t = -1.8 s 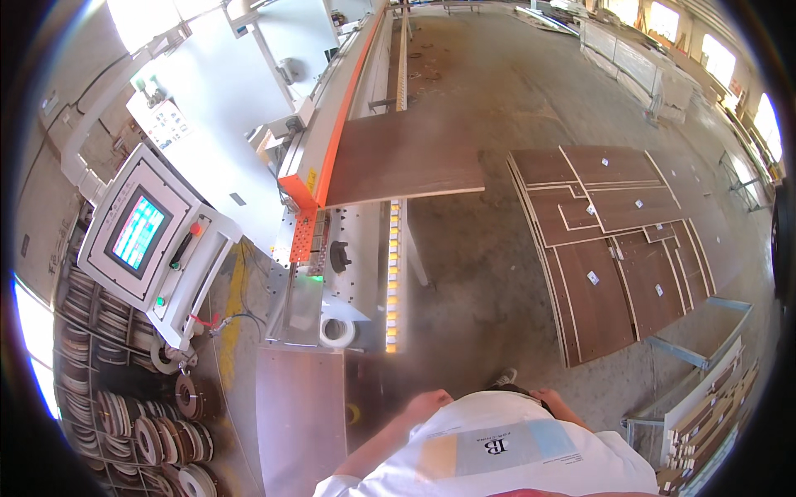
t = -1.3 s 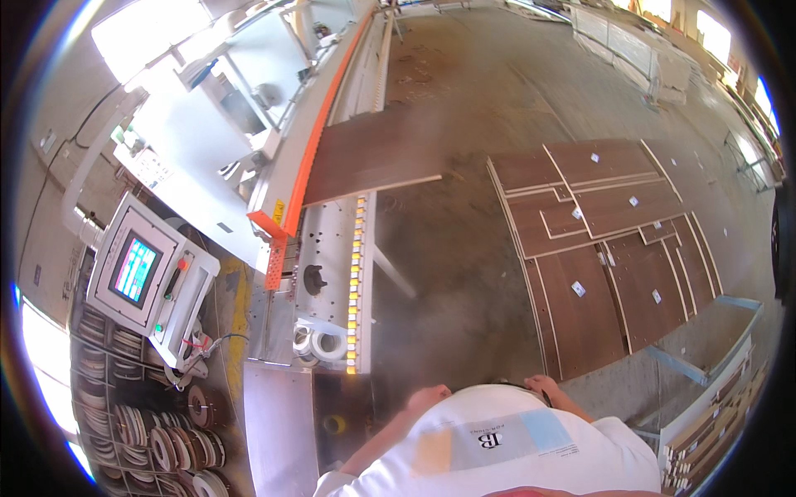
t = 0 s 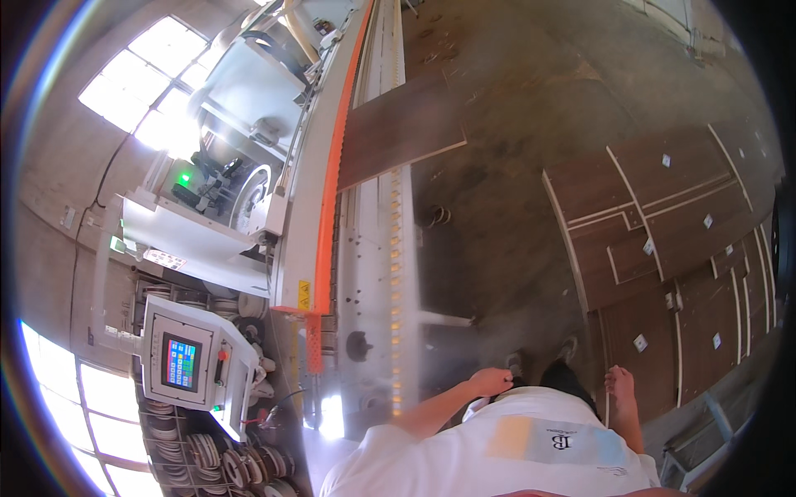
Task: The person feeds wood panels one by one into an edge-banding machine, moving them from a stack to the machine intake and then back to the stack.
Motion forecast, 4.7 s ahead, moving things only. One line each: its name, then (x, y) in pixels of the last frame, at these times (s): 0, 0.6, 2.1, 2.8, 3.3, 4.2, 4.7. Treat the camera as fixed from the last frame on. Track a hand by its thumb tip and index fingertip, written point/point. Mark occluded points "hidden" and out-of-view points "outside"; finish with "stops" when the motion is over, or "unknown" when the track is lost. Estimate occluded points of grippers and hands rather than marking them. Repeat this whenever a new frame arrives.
long brown wood panel: (703, 229) (703, 229) (699, 232) (701, 229) (682, 244) (561, 312) (460, 383)
left hand: (510, 384)/(507, 383) (526, 355)/(524, 357) (511, 390)/(510, 389) (513, 377)/(512, 381) (589, 289)/(591, 299) (449, 343)/(449, 349) (362, 384)/(367, 392)
right hand: (615, 365)/(611, 371) (608, 301)/(605, 309) (665, 287)/(663, 295) (670, 284)/(658, 293) (639, 317)/(622, 319) (621, 316)/(616, 321) (631, 353)/(622, 350)

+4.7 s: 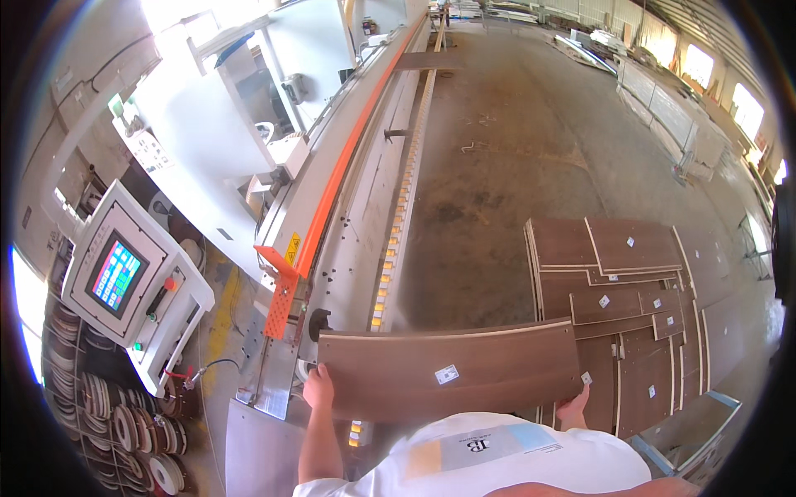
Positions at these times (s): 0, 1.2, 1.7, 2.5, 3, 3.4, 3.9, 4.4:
long brown wood panel: (448, 372) (382, 374) (296, 369) (388, 294) (390, 147) stops
left hand: (321, 365)/(320, 376) (331, 413)/(311, 410) (344, 390)/(321, 391) (350, 338)/(338, 328) (364, 351)/(369, 358) (412, 358)/(411, 359) (478, 403)/(471, 404) (470, 406)/(464, 409)
right hand: (586, 378)/(576, 377) (543, 371)/(538, 379) (516, 387)/(527, 385) (511, 319)/(522, 317) (514, 428)/(505, 425) (517, 450)/(520, 449) (577, 336)/(576, 347) (577, 356)/(571, 362)

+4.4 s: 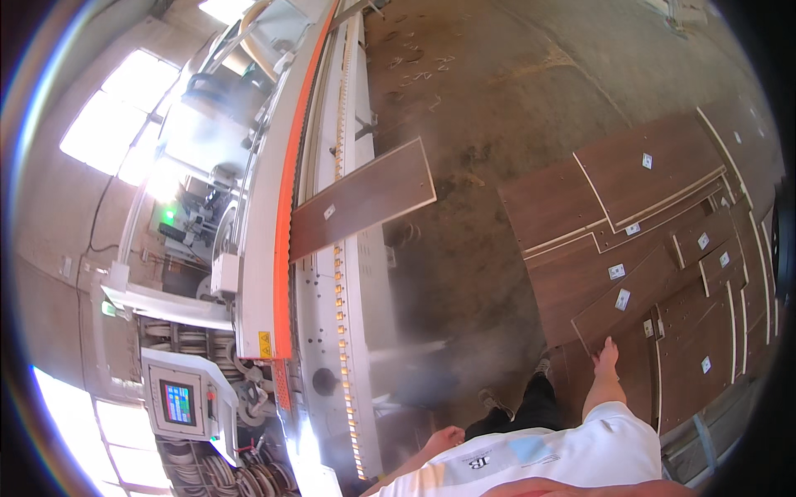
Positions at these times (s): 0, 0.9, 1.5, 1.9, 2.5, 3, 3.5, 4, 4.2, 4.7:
narrow brown wood panel: (624, 302) (490, 348) (384, 428) (381, 426) (336, 412) (332, 402) (331, 363) (321, 304) stops
left hand: (464, 434)/(462, 435) (424, 403)/(424, 388) (403, 429)/(394, 430) (395, 440)/(389, 439) (339, 415)/(341, 412) (340, 405)/(329, 410) (334, 368)/(320, 375) (328, 346)/(327, 343) (390, 364)/(394, 362) (461, 418)/(467, 410)
right hand: (608, 335)/(606, 338) (512, 397)/(522, 380) (379, 401)/(362, 382) (388, 391)/(374, 374) (510, 389)/(514, 376) (530, 388)/(535, 380) (531, 393)/(535, 384) (568, 427)/(572, 421) (568, 443)/(571, 441) (622, 341)/(621, 342)

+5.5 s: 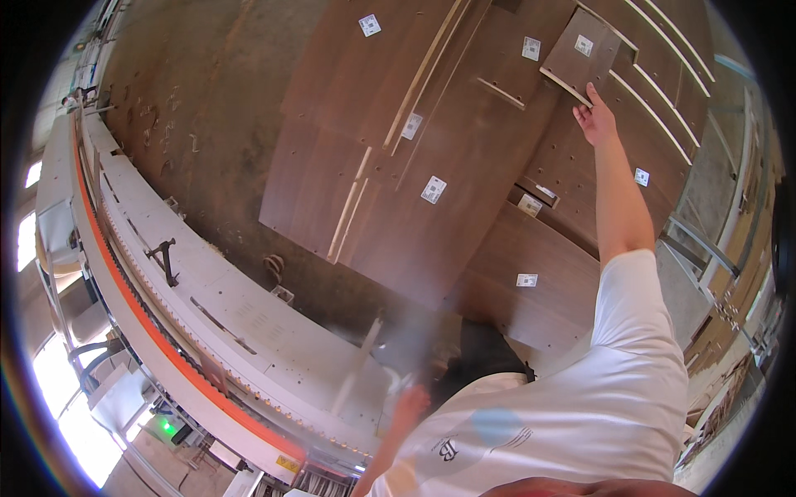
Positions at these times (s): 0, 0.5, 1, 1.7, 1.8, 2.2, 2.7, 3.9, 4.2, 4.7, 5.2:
short brown wood panel: (581, 53) (514, 32) (517, 53) (504, 134) (495, 170) (385, 345) (315, 437) outside outside outside (311, 491)
slim brown wood panel: (519, 53) (519, 53) (532, 111) (547, 139) (533, 168) (431, 317) (320, 401) (315, 414) (321, 384) (321, 400) (321, 418)
left hand: (422, 394)/(422, 388) (418, 384)/(419, 378) (426, 386)/(429, 379) (435, 371)/(433, 362) (429, 336)/(420, 321) (408, 342)/(407, 338) (361, 396)/(365, 397) (344, 437)/(349, 432) (364, 446)/(369, 439) (361, 447)/(364, 449) (328, 432)/(329, 438)
right hand: (590, 86)/(584, 92) (521, 89)/(535, 97) (540, 126)/(551, 129) (525, 172)/(528, 166) (520, 204)/(524, 197) (461, 312)/(468, 311) (371, 387)/(395, 375) (336, 407)/(343, 392) (332, 383)/(338, 370) (342, 403)/(342, 389) (343, 414)/(341, 403)

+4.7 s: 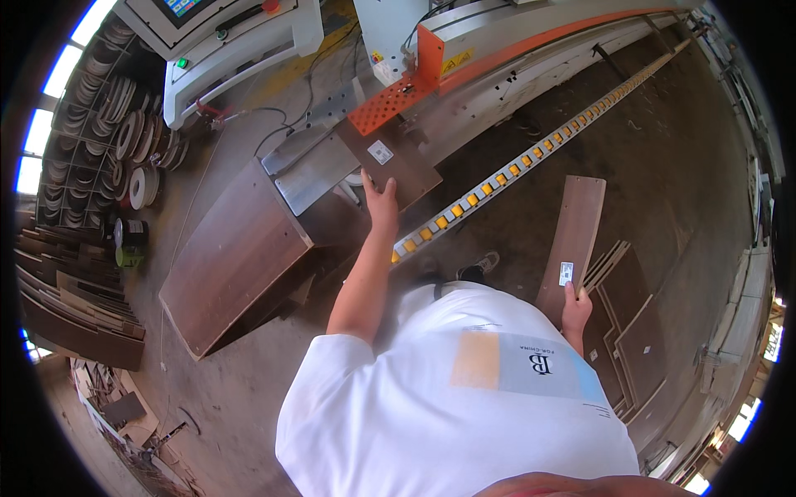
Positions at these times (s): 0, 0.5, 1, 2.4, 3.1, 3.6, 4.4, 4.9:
short brown wood panel: (389, 159) (466, 121) (611, 99) (611, 99) (611, 99) (611, 99) (611, 99) hidden
slim brown wood panel: (571, 255) (558, 239) (572, 214) (428, 197) (439, 159) (484, 131) (570, 96) (570, 96)
left hand: (391, 181)/(367, 169) (437, 145)/(410, 128) (527, 201)/(523, 189) (406, 206)/(396, 194) (422, 170)/(395, 157) (448, 130)/(426, 117) (473, 209)/(468, 215) (354, 211)/(352, 197)
right hand: (569, 285)/(570, 283) (564, 282)/(567, 281) (570, 263)/(567, 262) (537, 277)/(541, 269) (537, 306)/(539, 302) (530, 326)/(528, 325) (466, 376)/(458, 373) (480, 399)/(472, 386)

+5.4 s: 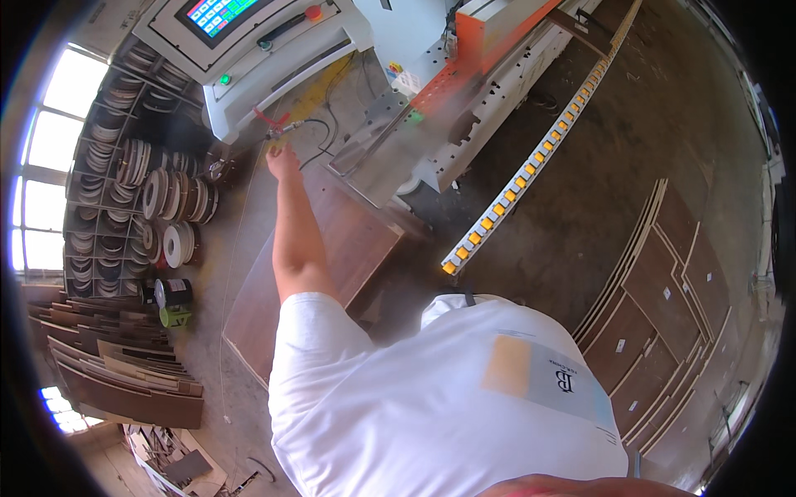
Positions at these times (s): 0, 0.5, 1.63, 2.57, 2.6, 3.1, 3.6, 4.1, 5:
wide brown wood panel: (617, 350) (617, 350) (617, 350) (617, 350) (617, 350) (617, 350) (599, 364) (566, 378) (583, 382)
air spray gun with hose: (276, 134) (233, 155) (598, 358) (585, 318) (579, 320) (524, 378) (552, 348) (567, 349) (589, 377)
left hand: (287, 142)/(278, 143) (240, 151)/(237, 154) (577, 339)/(577, 326) (562, 306)/(562, 293) (559, 306)/(559, 292) (493, 362)/(496, 351) (524, 340)/(523, 326) (544, 335)/(539, 330) (571, 367)/(568, 363)
right hand: (566, 335)/(553, 327) (550, 341)/(538, 331) (488, 422)/(480, 417) (494, 409)/(493, 405) (494, 406)/(493, 402) (541, 388)/(535, 388) (545, 392)/(537, 390) (481, 424)/(473, 414) (515, 449)/(500, 442)

